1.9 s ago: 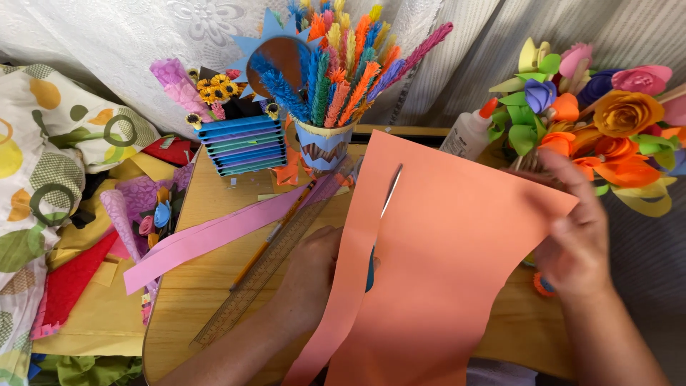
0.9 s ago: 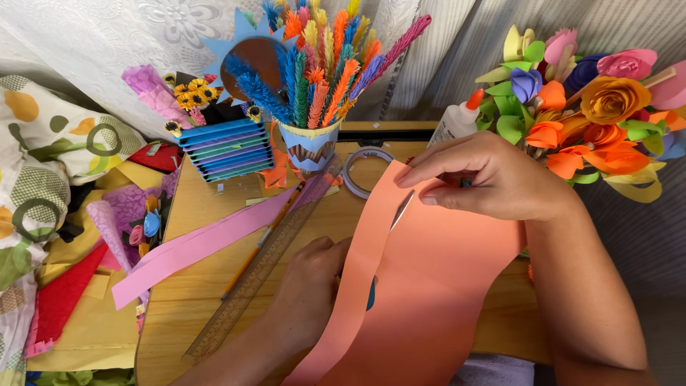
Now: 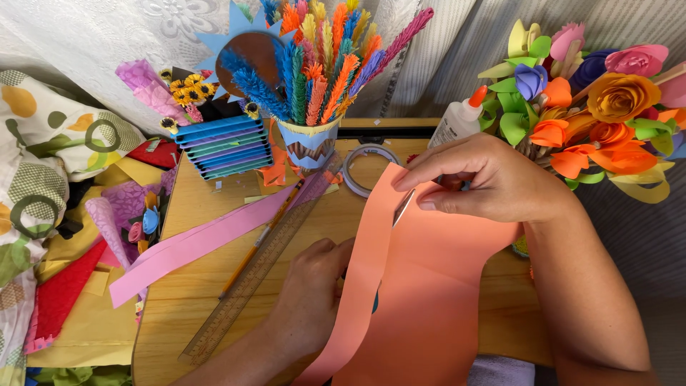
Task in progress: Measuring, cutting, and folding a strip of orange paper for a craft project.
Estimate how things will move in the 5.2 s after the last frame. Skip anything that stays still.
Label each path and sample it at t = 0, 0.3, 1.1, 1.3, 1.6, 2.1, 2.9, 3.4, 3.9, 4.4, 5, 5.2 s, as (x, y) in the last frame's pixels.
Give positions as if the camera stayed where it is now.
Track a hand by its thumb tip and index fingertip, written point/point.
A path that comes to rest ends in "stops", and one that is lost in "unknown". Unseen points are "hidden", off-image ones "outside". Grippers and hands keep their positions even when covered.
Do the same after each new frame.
orange paper sheet: (429, 287) (428, 288) (431, 289) (430, 292) (430, 292) (431, 293) (430, 293) (428, 296) (427, 296) (424, 300) (428, 335) (429, 342)
orange paper strip: (361, 281) (361, 282) (364, 282) (363, 284) (362, 285) (363, 285) (362, 285) (359, 289) (358, 289) (353, 293) (326, 268) (343, 260)
teal-handled scissors: (386, 255) (385, 256) (389, 255) (387, 254) (387, 255) (386, 256) (385, 255) (383, 258) (382, 259) (379, 260) (314, 225) (313, 234)
left hand: (364, 286)/(353, 288) (360, 284)/(350, 288) (362, 287)/(349, 291) (372, 292)/(356, 287) (369, 293)/(356, 292) (366, 294)/(353, 294) (360, 290)/(347, 293) (361, 289)/(364, 294) (369, 293)/(350, 295) (360, 292)/(340, 296) (295, 254)/(287, 232) (290, 263)/(289, 242)
right hand: (422, 205)/(400, 185) (421, 204)/(401, 186) (419, 202)/(399, 183) (413, 208)/(391, 190) (410, 207)/(389, 191) (410, 209)/(390, 191) (410, 208)/(390, 190) (403, 214)/(383, 199) (400, 210)/(382, 200) (402, 213)/(381, 198) (444, 227)/(426, 190) (469, 240)/(462, 199)

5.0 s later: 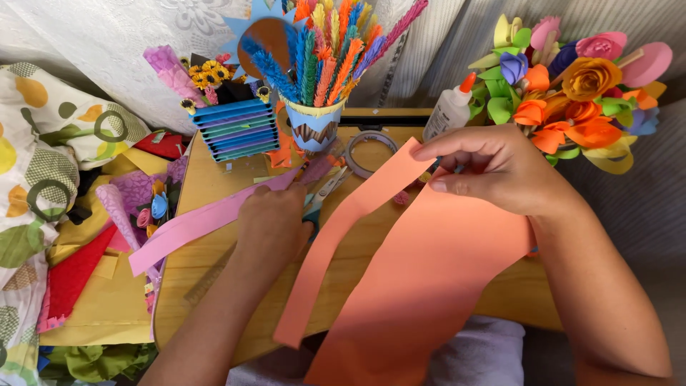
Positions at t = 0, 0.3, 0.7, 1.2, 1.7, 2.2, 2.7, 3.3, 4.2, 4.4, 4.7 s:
orange paper sheet: (424, 281) (425, 288) (451, 300) outside hidden hidden hidden hidden hidden hidden hidden
orange paper strip: (333, 227) (348, 222) (380, 223) (393, 246) (391, 244) (378, 260) (420, 239) (421, 246) (404, 234) stops
teal-handled scissors: (317, 202) (316, 210) (296, 206) stops
left hand: (301, 228)/(293, 207) (296, 236)/(294, 218) (392, 325)/(367, 312) (453, 380)/(441, 382) (388, 365)/(395, 362) outside (376, 248)/(379, 242) (344, 225)/(353, 229) (343, 220)/(347, 219) (338, 215)/(341, 216) (338, 214)/(342, 214)
right hand: (437, 189)/(420, 156) (458, 199)/(451, 163) (488, 234)/(488, 194) (514, 241)/(504, 214) (513, 260)/(505, 230) (486, 270)/(488, 254) (519, 259)/(533, 232) (517, 248)/(519, 239) (398, 234)/(388, 224) stops

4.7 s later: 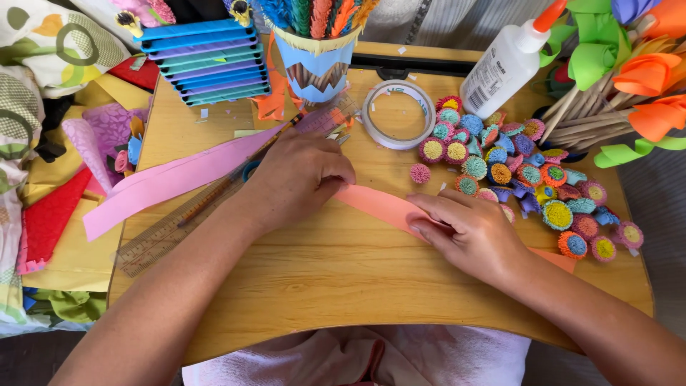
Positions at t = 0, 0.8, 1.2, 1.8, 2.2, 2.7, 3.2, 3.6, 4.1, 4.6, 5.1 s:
orange paper strip: (418, 221) (413, 224) (406, 228) (395, 226) stops
left hand: (341, 184)/(346, 186) (338, 183)/(344, 188) (346, 188)/(349, 190) (333, 184)/(342, 196) (332, 183)/(342, 191) (335, 180)/(342, 195) (341, 181)/(345, 195) (342, 182)/(349, 194) (341, 182)/(348, 195) (339, 179)/(334, 195) (321, 172)/(341, 201)
right hand: (417, 222)/(405, 202) (417, 231)/(394, 216) (407, 228)/(391, 217) (410, 233)/(389, 219) (410, 233)/(388, 218) (414, 233)/(387, 218) (415, 238)/(392, 223) stops

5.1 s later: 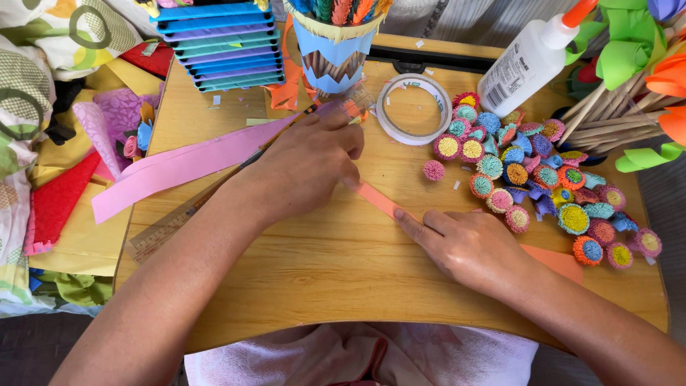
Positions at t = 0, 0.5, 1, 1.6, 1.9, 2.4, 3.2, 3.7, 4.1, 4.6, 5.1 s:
orange paper strip: (405, 220) (407, 219) (421, 218) (423, 217) (424, 218) (423, 218) (422, 217) (423, 215) (430, 222) (435, 229) (434, 229)
left hand: (333, 164)/(352, 194) (351, 201)/(351, 208) (356, 185)/(368, 165) (356, 193)/(383, 166) (356, 193)/(384, 165) (355, 192)/(381, 167) (358, 190)/(380, 168) (370, 200)/(404, 178) (370, 207)/(416, 191) (383, 212)/(410, 193) (381, 211)/(408, 196)
right hand: (428, 232)/(403, 216) (426, 235)/(403, 216) (426, 224)/(412, 203) (435, 225)/(416, 205) (434, 226)/(413, 205) (436, 229)/(411, 206) (436, 230)/(411, 210) (435, 227)/(413, 212) (441, 233)/(423, 216) (444, 232)/(431, 218) (445, 236)/(431, 221)

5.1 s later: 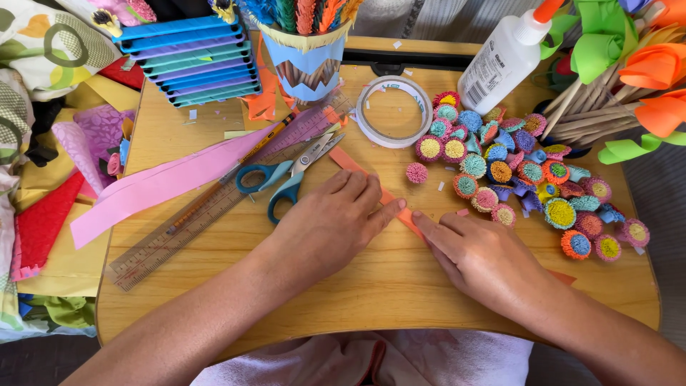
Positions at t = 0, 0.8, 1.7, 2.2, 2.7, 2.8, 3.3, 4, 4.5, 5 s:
orange paper strip: (421, 233) (420, 230) (420, 229) (437, 238) (435, 235) (435, 236) (436, 236) (433, 236) (435, 239) (417, 232)
left hand: (367, 217)/(393, 200) (372, 219)/(403, 200) (375, 220)/(403, 197) (373, 220)/(413, 206) (371, 218)/(410, 203) (371, 219)/(410, 204) (372, 220)/(411, 205) (370, 222)/(409, 206) (368, 193)/(402, 164) (345, 142)/(351, 135)
right hand: (433, 238)/(418, 225) (437, 242)/(410, 214) (429, 240)/(417, 217) (454, 258)/(444, 229) (466, 268)/(442, 231) (466, 267)/(443, 232) (465, 265)/(443, 233) (468, 272)/(440, 236) (468, 269)/(442, 240) (450, 262)/(422, 231)

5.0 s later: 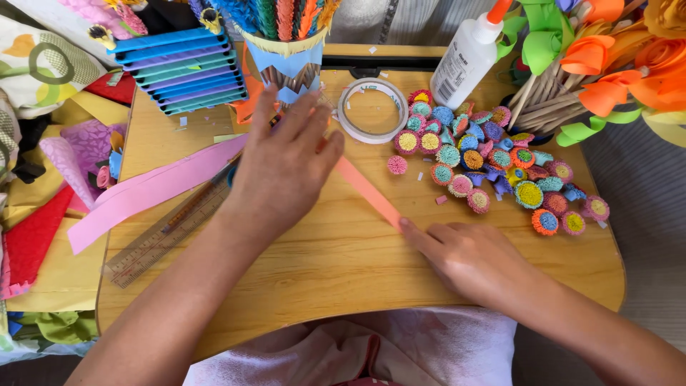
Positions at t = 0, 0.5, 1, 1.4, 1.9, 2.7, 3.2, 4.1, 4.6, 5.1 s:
orange paper strip: (401, 223) (337, 177) (349, 191) (351, 190) (351, 190) (350, 190) (350, 189) (337, 176) stops
left hand: (327, 140)/(332, 133) (326, 185)/(338, 182) (326, 197)/(341, 185) (327, 204)/(343, 185) (327, 205)/(343, 186) (327, 204)/(343, 185) (331, 201)/(340, 184) (339, 198)/(345, 187) (335, 200)/(347, 186) (334, 202)/(346, 187)
right hand: (433, 249)/(405, 222) (372, 211)/(354, 195) (390, 219)/(374, 201) (401, 220)/(376, 201) (401, 228)/(376, 207) (403, 233)/(377, 210) (402, 230)/(378, 212) (387, 217)/(371, 200) (397, 217)/(384, 208) (396, 217)/(380, 209)

